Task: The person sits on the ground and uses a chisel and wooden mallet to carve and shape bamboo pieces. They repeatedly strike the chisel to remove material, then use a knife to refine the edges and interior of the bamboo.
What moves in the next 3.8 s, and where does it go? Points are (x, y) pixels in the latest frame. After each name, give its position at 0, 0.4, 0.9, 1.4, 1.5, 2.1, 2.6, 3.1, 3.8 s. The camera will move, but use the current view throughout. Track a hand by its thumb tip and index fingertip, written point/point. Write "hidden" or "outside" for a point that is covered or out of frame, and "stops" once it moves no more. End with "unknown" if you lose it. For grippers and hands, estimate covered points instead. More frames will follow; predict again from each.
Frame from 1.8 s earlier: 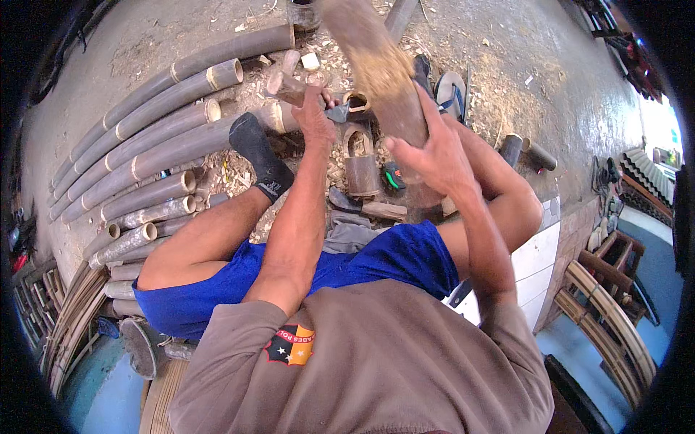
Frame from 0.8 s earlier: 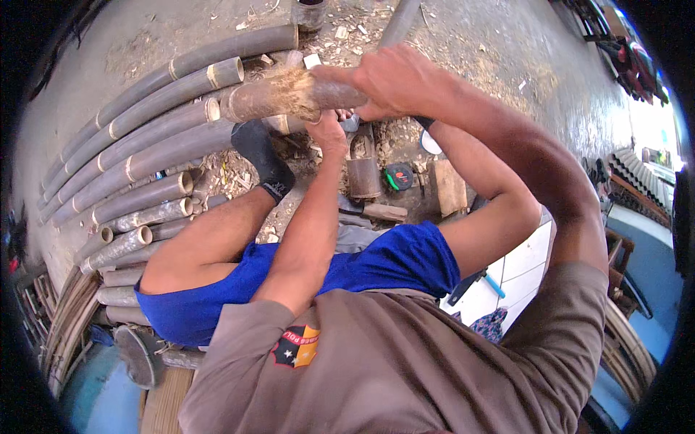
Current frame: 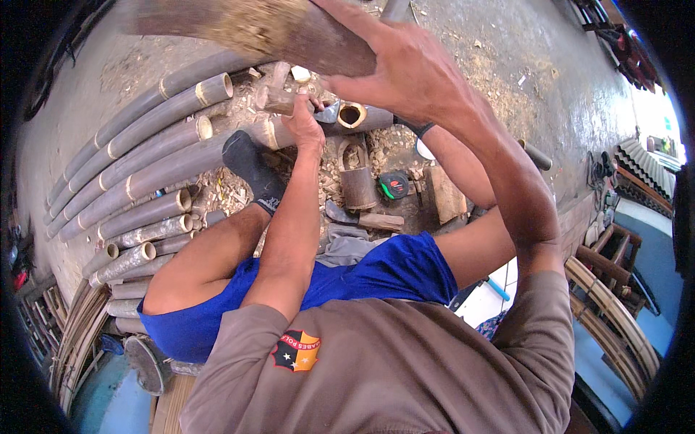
frayed wooden mallet club: (261, 24) (289, 68) (521, 131) (490, 101) (478, 94) (484, 89) stops
curved carving knife with wooden handle: (298, 105) (309, 107) (415, 111) (310, 55) (284, 75) (277, 96) (277, 96) (277, 96) (274, 77)
short notched bamboo piece: (356, 174) (356, 174) (356, 174) (356, 174) (356, 174) (356, 174) (352, 133) (355, 131) (351, 90)
left hand: (304, 91)/(306, 92) (325, 92)/(326, 96) (429, 123)/(418, 103) (328, 63)/(308, 53) (308, 76)/(287, 65) (320, 143)/(314, 103) (320, 143)/(315, 104) (323, 148)/(315, 112) (333, 151)/(318, 118)
right hand: (341, 83)/outside (369, 87)/(325, 38) (494, 162)/(508, 151) (483, 107)/(485, 107) (474, 95)/(486, 93) (376, 153)/(394, 155) (346, 162)/(371, 151) (355, 161)/(371, 154) (281, 81)/(282, 73)

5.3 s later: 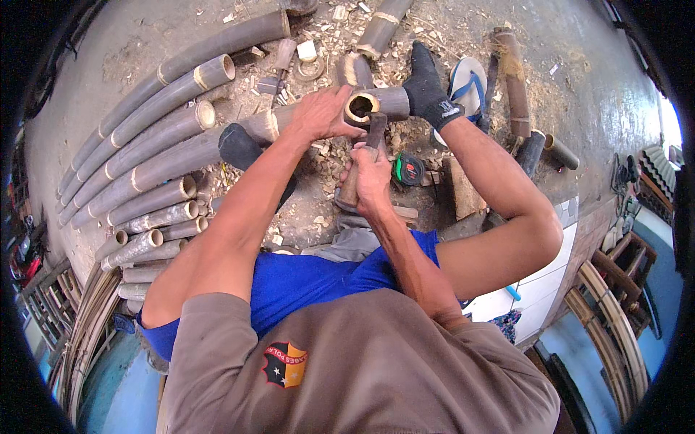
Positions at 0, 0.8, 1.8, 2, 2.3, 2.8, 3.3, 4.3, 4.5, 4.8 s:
curved carving knife with wooden handle: (362, 158) (410, 113) (363, 144) (338, 141) (355, 142) (365, 147) (399, 96) (373, 147) (417, 102) (384, 19)
left hand: (360, 135)/(348, 93) (379, 113)/(344, 98) (345, 123)/(341, 90) (344, 118)/(338, 94) (343, 123)/(341, 94) (362, 124)/(343, 98) (380, 113)/(345, 97) (359, 96)/(347, 73) (429, 60)/(415, 62) (359, 5)/(388, 36)
right hand: (354, 150)/(358, 146) (399, 123)/(400, 118) (356, 159)/(366, 147) (334, 119)/(334, 123) (345, 150)/(350, 145) (346, 140)/(352, 138) (396, 125)/(394, 115) (361, 125)/(360, 132) (408, 94)/(400, 89) outside

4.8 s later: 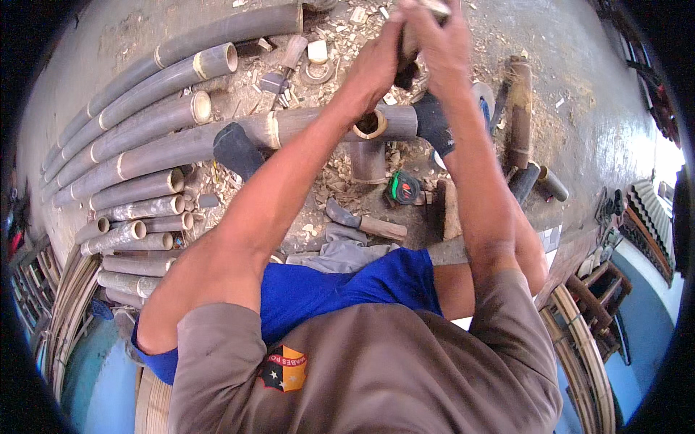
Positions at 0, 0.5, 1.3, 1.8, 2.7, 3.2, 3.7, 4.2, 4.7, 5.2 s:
curved carving knife with wooden handle: (413, 38) (361, 73) (350, 76) (376, 77) (348, 88) (424, 116) (339, 85) (399, 72) (319, 133) (351, 73)
left hand: (389, 17)/(411, 53) (341, 55)/(374, 77) (352, 70)/(352, 84) (381, 63)/(373, 85) (319, 70)/(359, 76) (435, 95)/(409, 122) (335, 76)/(347, 98) (394, 57)/(381, 85) (332, 108)/(348, 102) (332, 62)/(371, 76)
right hand: (412, 13)/(427, 7) (323, 45)/(327, 46) (327, 45)/(329, 40) (375, 38)/(373, 42) (305, 63)/(306, 55) (439, 85)/(439, 85) (301, 62)/(302, 64) (401, 39)/(408, 37) (280, 122)/(276, 102) (308, 59)/(310, 61)

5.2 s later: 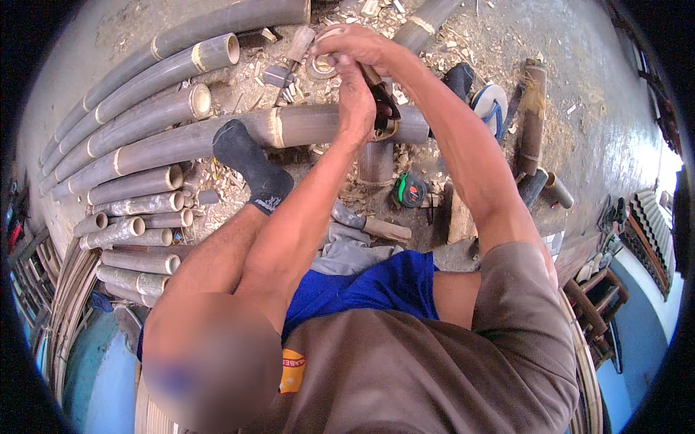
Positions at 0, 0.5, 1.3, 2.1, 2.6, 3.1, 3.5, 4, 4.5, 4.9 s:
curved carving knife with wooden handle: (362, 71) (434, 115) (332, 116) (412, 102) (361, 75) (318, 130) (496, 107) (401, 175) (378, 174) (409, 162)
left hand: (342, 58)/(383, 73) (448, 107)/(428, 116) (324, 109)/(336, 96) (428, 87)/(406, 114) (371, 67)/(370, 90) (318, 127)/(331, 109) (493, 83)/(458, 90) (358, 141)/(357, 97) (386, 140)/(350, 100) (393, 129)/(348, 103)
right hand: (316, 53)/(318, 55) (453, 75)/(451, 78) (277, 111)/(276, 96) (435, 61)/(435, 62) (347, 31)/(344, 38) (269, 138)/(267, 116) (472, 106)/(495, 81) (390, 170)/(391, 160) (373, 160)/(370, 159) (396, 152)/(397, 161)

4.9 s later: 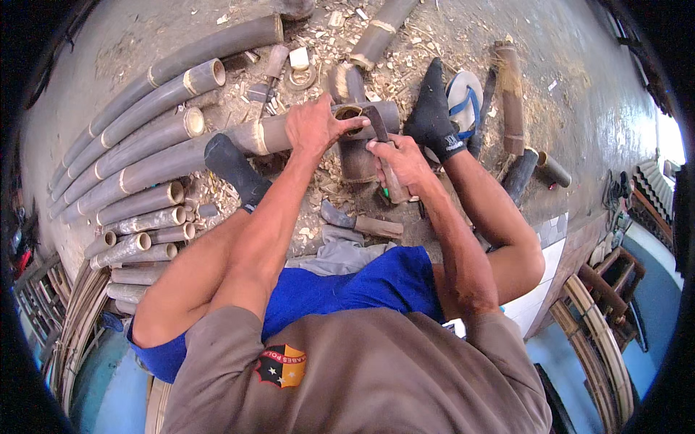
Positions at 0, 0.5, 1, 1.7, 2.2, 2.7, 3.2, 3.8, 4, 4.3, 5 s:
curved carving knife with wooden handle: (386, 154) (395, 126) (379, 174) (397, 134) (365, 164) (357, 161) (317, 143) (318, 133) (334, 150) (387, 143) (373, 168)
left hand: (367, 127)/(325, 109) (365, 120)/(328, 112) (353, 145)/(337, 105) (370, 127)/(335, 108) (338, 145)/(322, 109) (335, 142)/(329, 103) (327, 128)/(326, 105) (322, 117)/(316, 113) (332, 131)/(321, 108) (366, 130)/(324, 112) (338, 143)/(318, 108)
right hand: (371, 147)/(375, 155) (381, 133)/(388, 137) (359, 161)/(364, 146) (387, 146)/(385, 136) (358, 171)/(358, 160) (344, 166)/(350, 161) (321, 110)/(315, 118) (318, 103)/(314, 109) (332, 118)/(329, 125) (373, 149)/(384, 140) (358, 164)/(364, 150)

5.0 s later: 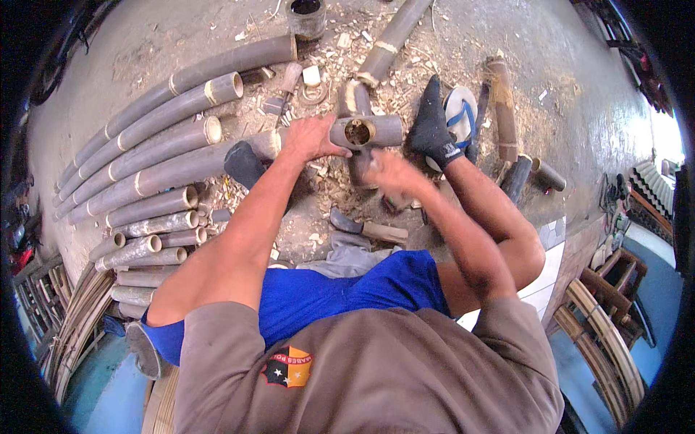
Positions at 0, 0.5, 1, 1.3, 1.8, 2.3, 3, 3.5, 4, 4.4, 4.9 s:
curved carving knife with wooden handle: (380, 177) (328, 143) (363, 222) (349, 225) (349, 225) (349, 225) (349, 225) (349, 225) (349, 225) (349, 225) hidden
broad-bladed knife with wooden handle: (368, 229) (368, 229) (368, 229) (370, 226) (373, 223) (409, 203) (369, 198) (389, 179) (405, 146) (383, 163) (336, 183)
long bamboo pole with carved hole: (223, 158) (225, 156) (216, 161) (211, 159) (195, 167) (194, 167) (225, 161) (229, 160) (227, 161) (226, 160) (217, 163)
left hand: (348, 154)/(330, 122) (329, 137)/(327, 127) (350, 156)/(338, 117) (353, 157)/(335, 120) (354, 156)/(337, 117) (353, 138)/(336, 118) (363, 144)/(345, 124) (374, 146)/(340, 126) (375, 136)/(343, 129) (357, 152)/(348, 126) (345, 145)/(342, 122)
right hand: (367, 173)/(371, 162) (331, 119)/(328, 125) (346, 223)/(357, 210) (376, 220)/(383, 214) (391, 227)/(398, 219) (406, 212)/(416, 188) (360, 179)/(361, 176) (379, 173)/(377, 174) (399, 157)/(403, 160) (377, 180)/(381, 168) (330, 163)/(329, 165)

